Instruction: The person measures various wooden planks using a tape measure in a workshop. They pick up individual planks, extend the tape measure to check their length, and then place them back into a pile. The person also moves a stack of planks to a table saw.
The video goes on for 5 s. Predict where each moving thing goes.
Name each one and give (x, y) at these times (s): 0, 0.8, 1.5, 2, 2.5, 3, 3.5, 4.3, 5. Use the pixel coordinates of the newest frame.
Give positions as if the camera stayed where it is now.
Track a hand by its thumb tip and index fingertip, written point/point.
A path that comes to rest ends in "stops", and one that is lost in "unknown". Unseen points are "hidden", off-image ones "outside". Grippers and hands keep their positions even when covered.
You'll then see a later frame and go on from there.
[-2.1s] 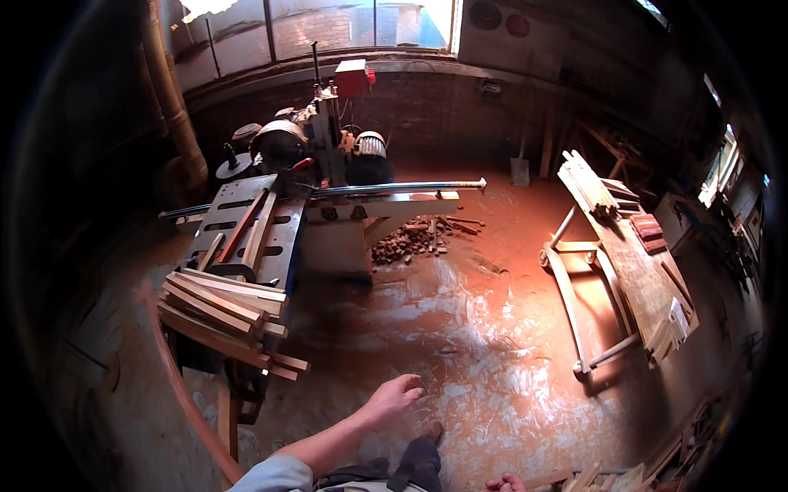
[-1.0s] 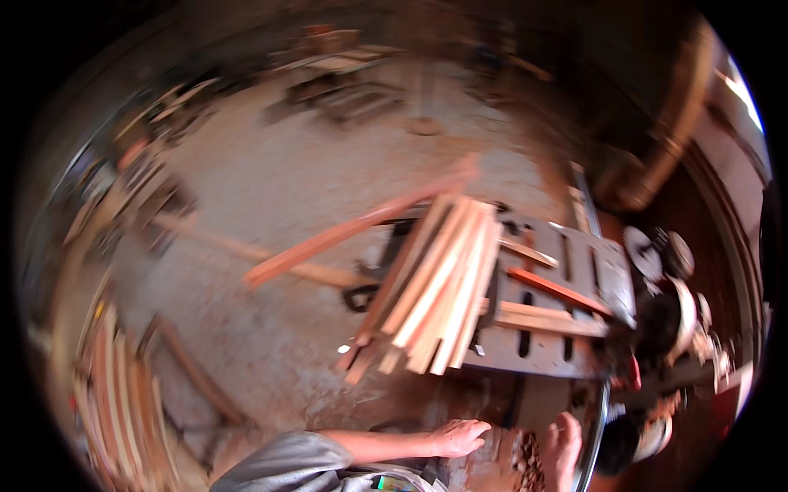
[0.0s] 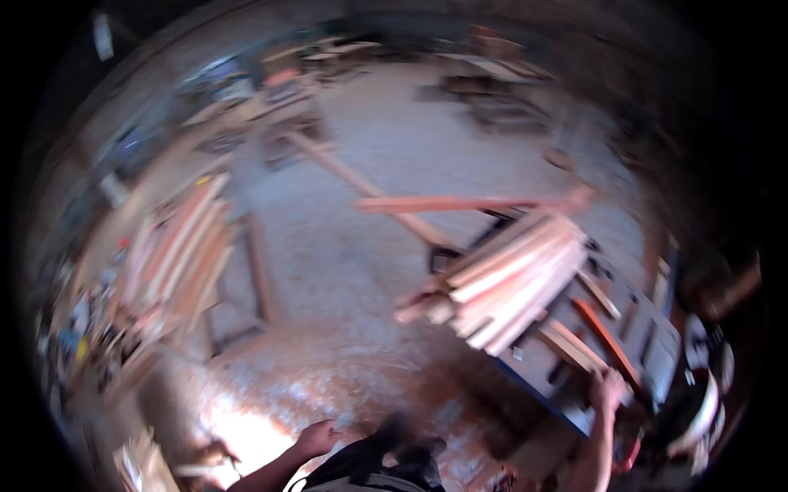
wheeled wooden cart loaded with planks: (182, 258) (182, 258) (182, 258) (182, 258) (182, 258) (182, 258) (182, 258) (257, 166) (257, 165)
slotted metal sliding saw table: (597, 338) (615, 356) (611, 337) (604, 343) stops
left hand: (337, 436)/(332, 430) (360, 350)/(360, 338) (355, 343)/(356, 331) (368, 376)/(361, 369) (299, 325)/(294, 319) (225, 256)/(228, 254) (220, 248)/(226, 256) (206, 263)/(214, 260) (203, 265)/(211, 262)
right hand: (592, 369)/(601, 370) (578, 379)/(591, 386) (590, 396)/(595, 399) (598, 395)/(608, 399) (579, 408)/(591, 411) (392, 353)/(398, 359) (327, 226)/(331, 237) (320, 223)/(324, 230) (319, 233)/(322, 240)

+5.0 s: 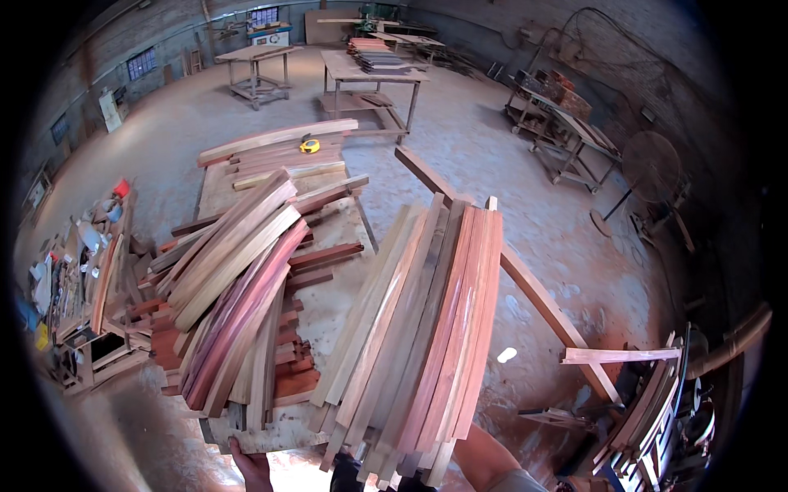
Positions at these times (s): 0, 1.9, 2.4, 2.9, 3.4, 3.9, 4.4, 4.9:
wheeled wooden cart loaded with planks: (320, 293) (315, 327) (346, 325) (330, 366) stops
left hand: (230, 439)/(236, 425) (212, 463)/(219, 454) (338, 477)/(338, 467) outside outside outside outside outside
right hand: (428, 392)/(422, 392) (417, 429)/(414, 426) (437, 478)/(436, 469) outside (646, 461)/(649, 459) (640, 470)/(647, 462) (638, 472)/(646, 465) (636, 475)/(646, 466)

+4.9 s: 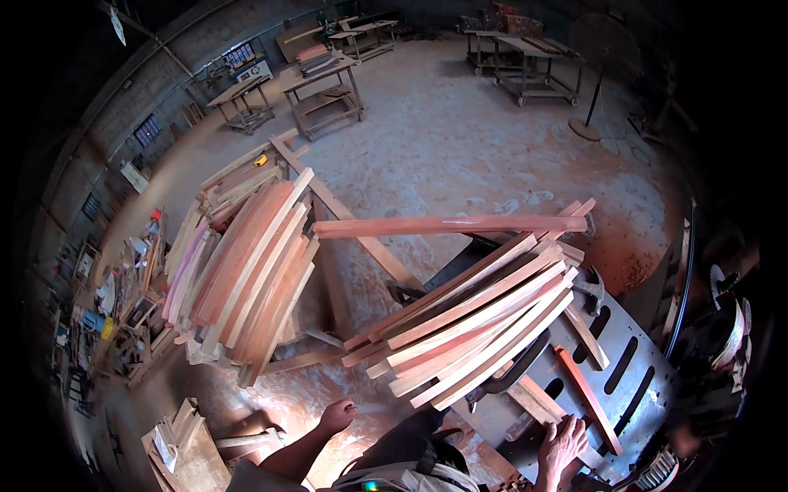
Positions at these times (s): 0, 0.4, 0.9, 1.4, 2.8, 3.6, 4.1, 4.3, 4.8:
slotted metal sliding saw table: (579, 387) (586, 380) (595, 397) (585, 389) (577, 389) stops
short red-orange wooden strip: (589, 399) (589, 399) (589, 399) (589, 399) (584, 402) (607, 443) (606, 463) (603, 461) (599, 461)
left hand: (357, 409)/(353, 407) (355, 404)/(353, 407) (355, 389)/(357, 387) (353, 396)/(352, 399) (466, 448)/(475, 428) (572, 429)/(591, 410) (598, 460)/(593, 453) (590, 453)/(586, 452) (589, 445)/(588, 443)
right hand: (551, 429)/(575, 418) (550, 424)/(570, 416) (545, 422)/(569, 418) (548, 422)/(566, 418) (588, 403)/(603, 389) (588, 431)/(585, 425) outside outside outside

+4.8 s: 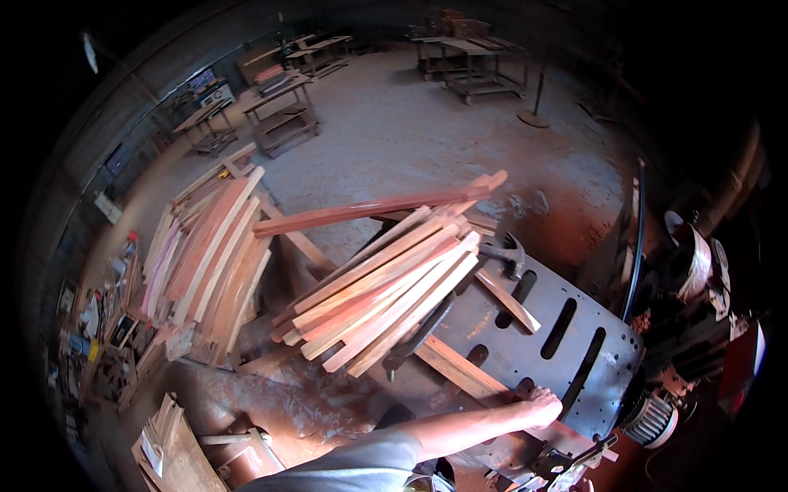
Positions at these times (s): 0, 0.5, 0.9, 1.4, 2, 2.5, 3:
long curved reddish planks: (372, 208) (377, 211) (383, 224) (387, 220) (387, 230) (369, 222) (416, 249)
left hand: (544, 413)/(544, 412) (365, 220)/(359, 200) (340, 228)/(340, 215) (342, 227)/(338, 218) (356, 246)/(355, 247) (337, 248)/(336, 246) (352, 311)/(357, 297)
right hand: (575, 491)/(587, 479) (572, 470)/(588, 457) (542, 448)/(556, 437) (531, 444)/(546, 430) (520, 446)/(533, 434) (503, 434)/(518, 422) (426, 374)/(439, 354)

